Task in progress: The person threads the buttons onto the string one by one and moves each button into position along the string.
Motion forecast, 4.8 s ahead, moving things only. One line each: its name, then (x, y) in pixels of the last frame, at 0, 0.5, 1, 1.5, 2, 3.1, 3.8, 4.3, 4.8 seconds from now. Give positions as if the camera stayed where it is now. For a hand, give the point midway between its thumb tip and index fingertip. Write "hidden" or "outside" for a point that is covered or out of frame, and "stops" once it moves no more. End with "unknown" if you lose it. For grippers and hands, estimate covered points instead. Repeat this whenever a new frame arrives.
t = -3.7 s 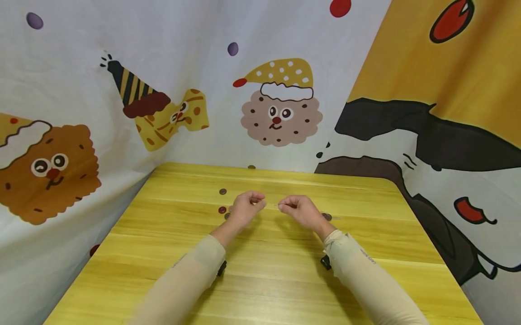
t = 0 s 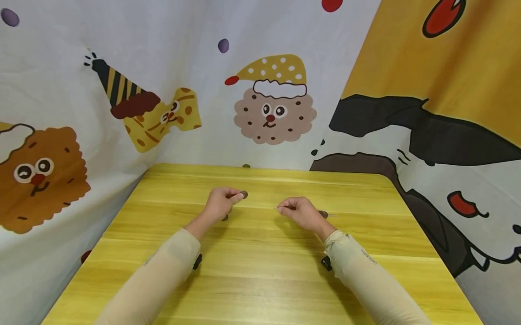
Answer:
dark brown button: (244, 194) (264, 201) (268, 203) (270, 203) (271, 203) (269, 202) (273, 203) (274, 206) (275, 208)
left hand: (244, 195) (264, 205) (269, 206) (271, 207) (272, 208) (270, 206) (274, 208) stops

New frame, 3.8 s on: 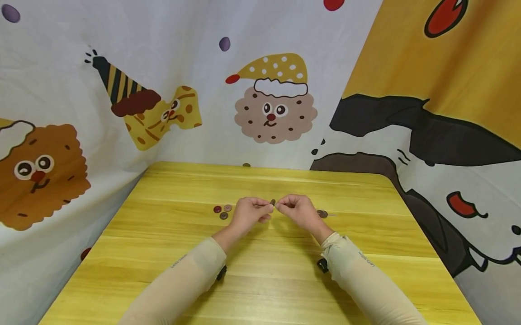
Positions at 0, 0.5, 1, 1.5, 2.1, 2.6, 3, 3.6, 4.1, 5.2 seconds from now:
dark brown button: (273, 202) (275, 205) (275, 207) (274, 210) (278, 209) (281, 210) (296, 209) (313, 212) (317, 215) (317, 216)
thin pale string: (276, 205) (277, 207) hidden hidden (273, 208) (275, 208) (282, 207) (288, 210) stops
right hand: (278, 207) (277, 209) (277, 209) (275, 212) (273, 210) (279, 211) (294, 211) (311, 215) (316, 216) (317, 214)

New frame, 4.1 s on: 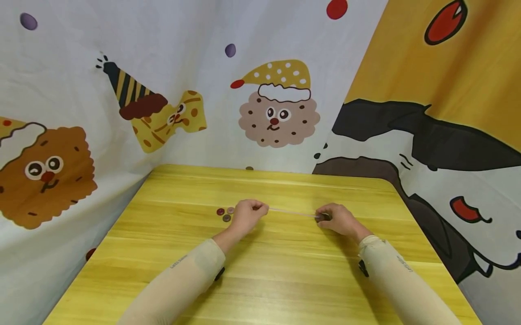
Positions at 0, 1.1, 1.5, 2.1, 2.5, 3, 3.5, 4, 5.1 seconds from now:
thin pale string: (292, 213) (293, 215) (277, 210) (276, 208) (277, 207) stops
left hand: (269, 208) (271, 210) (274, 208) (276, 208) (276, 208) (276, 207) (270, 202) (238, 201) (234, 213)
right hand: (319, 219) (319, 217) (283, 205) (277, 209) (279, 209) stops

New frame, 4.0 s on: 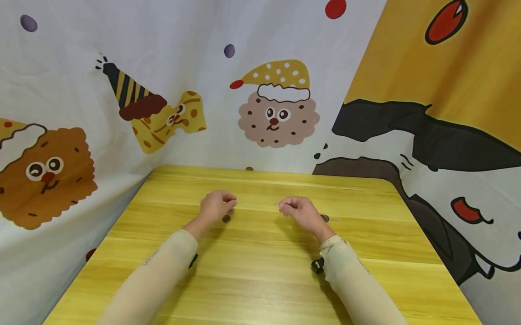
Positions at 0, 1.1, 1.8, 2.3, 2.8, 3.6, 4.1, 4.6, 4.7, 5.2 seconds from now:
pale pink button: (230, 211) (231, 211) (258, 194) (270, 197) (271, 198) (274, 199) (274, 201) (274, 203) stops
left hand: (237, 201) (234, 213) (259, 194) (270, 198) (271, 198) (274, 200) stops

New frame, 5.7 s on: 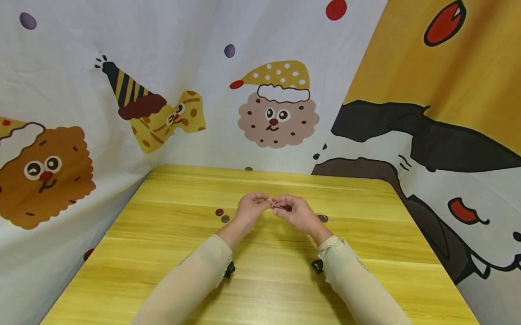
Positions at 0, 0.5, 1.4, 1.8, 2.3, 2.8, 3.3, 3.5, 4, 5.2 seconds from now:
pale pink button: (276, 205) (277, 208) (303, 210) (309, 216) (313, 218) (312, 218) (313, 218) (312, 217) hidden hidden
thin pale string: (272, 201) (275, 203) (286, 207) (287, 210) (287, 210) (288, 211) (288, 213) (289, 214) (275, 207) (273, 203)
right hand: (274, 206) (274, 209) (301, 212) (309, 220) (313, 221) (313, 219) (313, 218) (312, 218) (272, 207) (276, 205)

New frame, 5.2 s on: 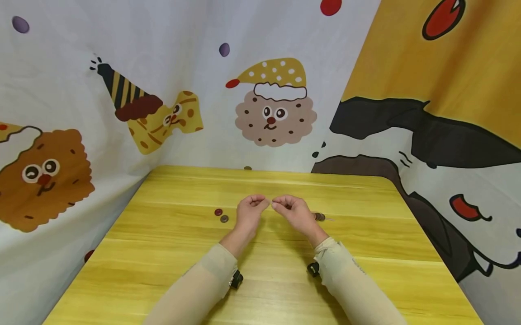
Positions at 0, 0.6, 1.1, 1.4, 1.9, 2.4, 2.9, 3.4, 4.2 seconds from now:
dark red button: (218, 212) (218, 212) (218, 212) (217, 211) (218, 210) (217, 210) (218, 210) (229, 193) (268, 193)
left hand: (268, 200) (270, 201) (236, 197) (219, 209) (220, 212) (220, 213) (219, 212) (230, 196) (269, 196)

